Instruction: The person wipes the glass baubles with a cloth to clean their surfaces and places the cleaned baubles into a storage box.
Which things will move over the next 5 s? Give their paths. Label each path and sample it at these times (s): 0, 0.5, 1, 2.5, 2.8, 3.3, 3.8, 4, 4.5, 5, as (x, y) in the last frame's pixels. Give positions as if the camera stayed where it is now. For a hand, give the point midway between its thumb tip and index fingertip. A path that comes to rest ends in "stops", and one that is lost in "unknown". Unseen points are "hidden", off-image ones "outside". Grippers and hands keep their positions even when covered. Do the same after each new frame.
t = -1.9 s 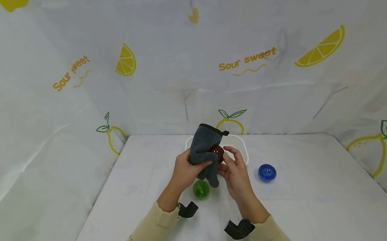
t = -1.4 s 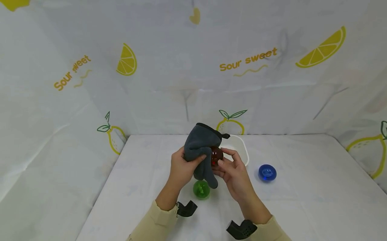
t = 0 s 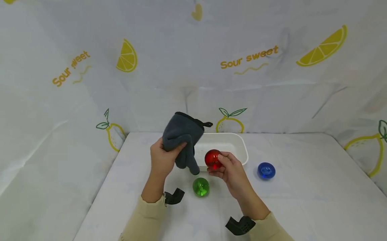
dark gray cleaning cloth: (183, 136) (168, 158) (171, 163) stops
red glass bauble: (213, 159) (217, 160) (216, 153) (199, 160) stops
left hand: (187, 142) (172, 158) (174, 162) (175, 164) (175, 164) (175, 164) (175, 164) (175, 163) (175, 163) (174, 166)
right hand: (222, 155) (224, 156) (222, 149) (204, 160) (201, 162) (201, 162) (202, 162) (202, 162) (201, 171) (207, 189)

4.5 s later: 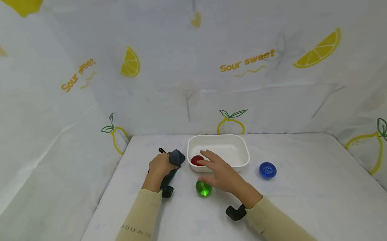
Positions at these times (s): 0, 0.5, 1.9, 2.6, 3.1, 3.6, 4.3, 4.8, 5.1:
dark gray cleaning cloth: (174, 163) (173, 165) (196, 153) (208, 162) (207, 160) (206, 157) stops
green glass bauble: (204, 188) (204, 188) (216, 165) (219, 162) (218, 163) (219, 161) (217, 163) (218, 161) (220, 160)
left hand: (178, 164) (177, 167) (197, 153) (213, 163) (218, 165) (215, 166) (216, 167) (214, 169) (217, 168)
right hand: (203, 171) (209, 189) (220, 167) (223, 164) (223, 166) (226, 161) (225, 163) (226, 163) (228, 162)

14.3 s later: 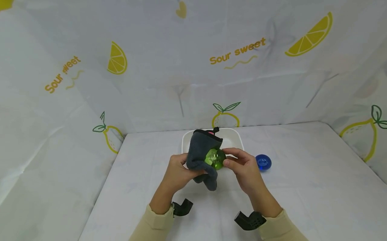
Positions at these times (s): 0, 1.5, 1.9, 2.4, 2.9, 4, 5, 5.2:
dark gray cleaning cloth: (198, 154) (199, 154) (202, 154) (202, 154) (199, 157) (204, 158) stops
right hand: (228, 157) (226, 158) (227, 156) (226, 158) (224, 163) (225, 157) (221, 164) (220, 163)

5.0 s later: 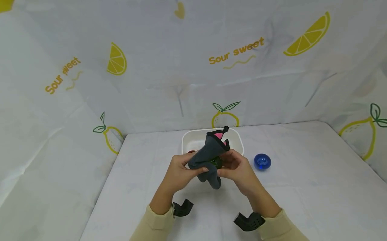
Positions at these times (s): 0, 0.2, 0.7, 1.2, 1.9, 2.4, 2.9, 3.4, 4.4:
dark gray cleaning cloth: (206, 156) (205, 157) (203, 161) (201, 162) (209, 164) (209, 164) (205, 167) stops
right hand: (221, 164) (220, 163) (225, 159) (227, 158) (221, 162) (223, 161) (227, 158) (228, 159) (225, 160)

